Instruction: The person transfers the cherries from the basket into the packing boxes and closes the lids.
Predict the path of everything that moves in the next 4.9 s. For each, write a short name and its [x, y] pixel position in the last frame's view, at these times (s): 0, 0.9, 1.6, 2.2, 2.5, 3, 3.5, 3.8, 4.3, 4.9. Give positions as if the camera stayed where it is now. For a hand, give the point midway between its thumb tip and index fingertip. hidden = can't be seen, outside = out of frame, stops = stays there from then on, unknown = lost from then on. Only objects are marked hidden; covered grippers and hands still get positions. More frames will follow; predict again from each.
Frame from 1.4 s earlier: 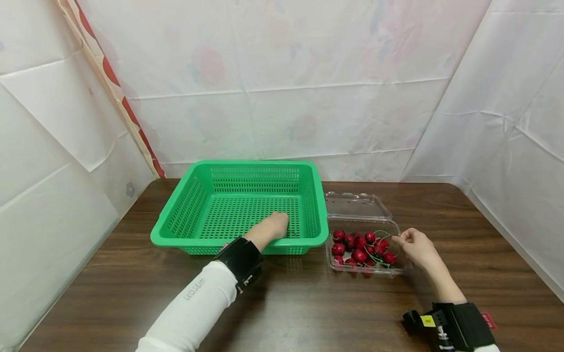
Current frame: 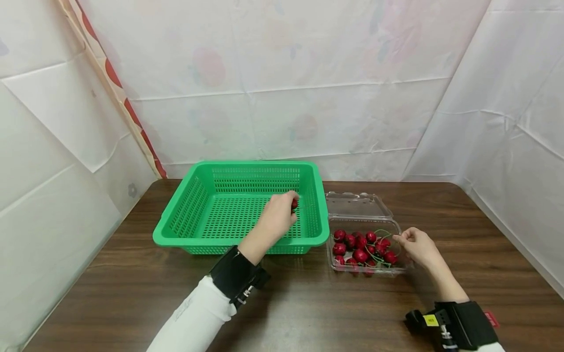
clear plastic clamshell box: [364, 244] [364, 244] [367, 244] [367, 244] [367, 244] [367, 244] [367, 247] [371, 250] [374, 256] [377, 265]
handful of red cherries: [294, 203] [340, 218] [341, 235] [340, 235] [340, 235] hidden hidden hidden hidden hidden
left hand: [289, 206] [339, 218] [356, 245] [350, 252] [349, 254] [353, 255] [354, 261] [344, 268] [335, 272] [336, 273]
right hand: [391, 240] [391, 240] [391, 240] [391, 240] [391, 240] [391, 240] [395, 243] [399, 246] [404, 254] [406, 264]

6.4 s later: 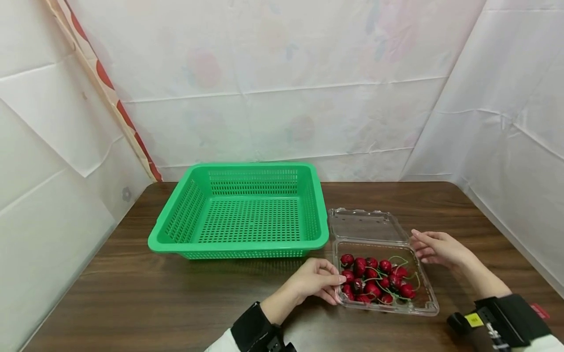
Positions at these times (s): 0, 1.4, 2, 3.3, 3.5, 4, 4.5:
left hand: [337, 281] [337, 281] [336, 280] [329, 255] [350, 242] [378, 273] [376, 294]
right hand: [407, 236] [393, 218] [406, 216] [429, 254] [430, 259] [420, 263] [434, 270]

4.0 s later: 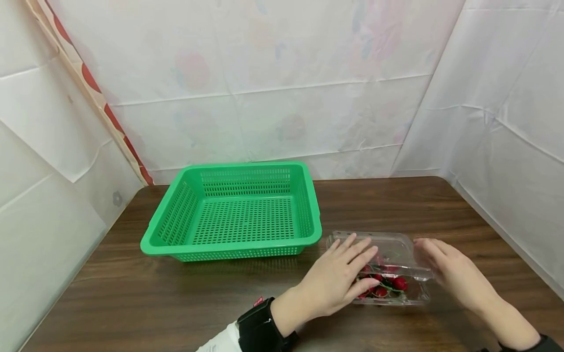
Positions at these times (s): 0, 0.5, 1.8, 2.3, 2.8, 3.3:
left hand: [371, 266] [369, 287] unknown
right hand: [410, 255] [424, 262] [421, 296] [422, 298] [424, 285] [407, 250]

